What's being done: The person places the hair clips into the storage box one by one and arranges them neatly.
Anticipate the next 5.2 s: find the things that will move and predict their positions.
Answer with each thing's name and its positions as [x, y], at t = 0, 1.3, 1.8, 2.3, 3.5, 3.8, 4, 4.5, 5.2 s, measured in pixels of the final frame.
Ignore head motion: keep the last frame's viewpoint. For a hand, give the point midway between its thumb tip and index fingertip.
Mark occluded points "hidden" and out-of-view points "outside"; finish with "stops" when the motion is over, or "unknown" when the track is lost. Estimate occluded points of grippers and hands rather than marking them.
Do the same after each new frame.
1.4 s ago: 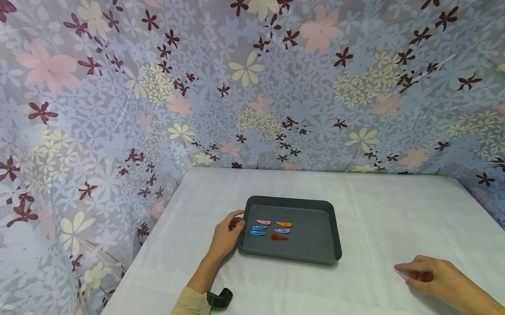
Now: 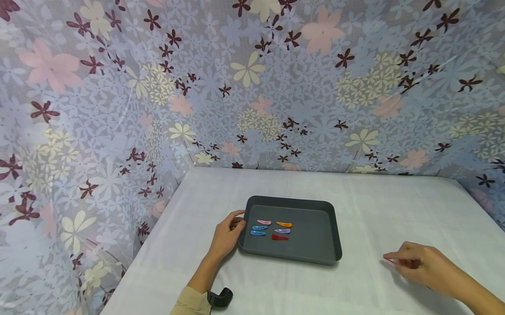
light pink hair clip: [391, 262] [350, 238] [334, 234] [322, 232] [304, 237] stops
right hand: [392, 260] [353, 239] [339, 235] [328, 233] [310, 238] [308, 238] [310, 238] [322, 230] [356, 230]

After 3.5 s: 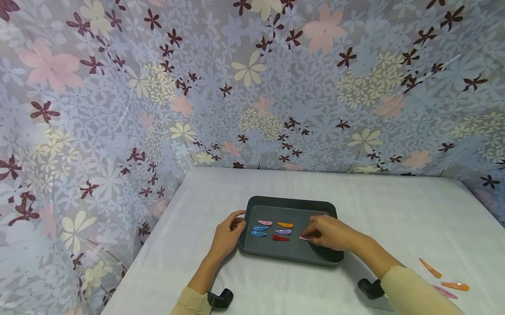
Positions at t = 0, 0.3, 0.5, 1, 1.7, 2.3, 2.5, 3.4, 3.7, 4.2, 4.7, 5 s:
orange hair clip: [430, 268] [430, 268] [430, 268] [430, 268] hidden hidden hidden [427, 267] [426, 267] [421, 265] [403, 250] [388, 242]
right hand: [311, 238] [309, 239] [311, 239] [324, 231] [358, 231] [388, 240] [397, 245] [426, 265] [427, 266] [426, 264] [405, 251] [391, 240]

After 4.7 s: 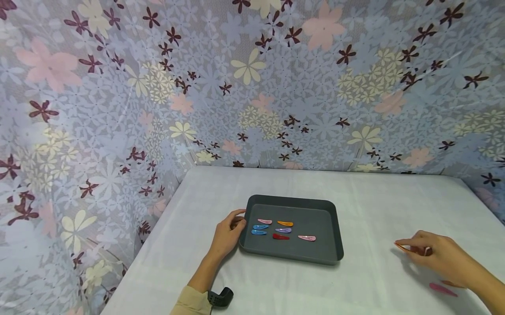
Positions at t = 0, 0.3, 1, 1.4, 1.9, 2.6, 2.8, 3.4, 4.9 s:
orange hair clip: [402, 248] [388, 240] [358, 225] [344, 220] [327, 217] [312, 225] [310, 227] stops
right hand: [405, 248] [391, 238] [360, 226] [347, 220] [334, 218] [319, 226] [315, 227] [313, 230] [352, 225]

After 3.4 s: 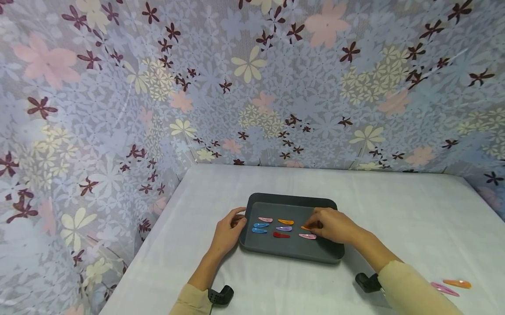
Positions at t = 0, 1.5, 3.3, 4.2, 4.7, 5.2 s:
orange hair clip: [458, 283] [458, 283] [458, 283] hidden hidden [449, 278]
right hand: [313, 230] [353, 225] [433, 258] unknown

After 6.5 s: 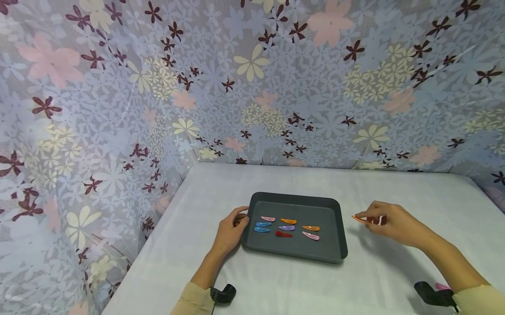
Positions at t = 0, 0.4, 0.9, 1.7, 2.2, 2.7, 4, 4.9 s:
orange hair clip: [360, 220] [338, 212] [319, 212] [309, 221] stops
right hand: [364, 220] [345, 212] [326, 213] [317, 223] [325, 218] [347, 223] [418, 262] [447, 282]

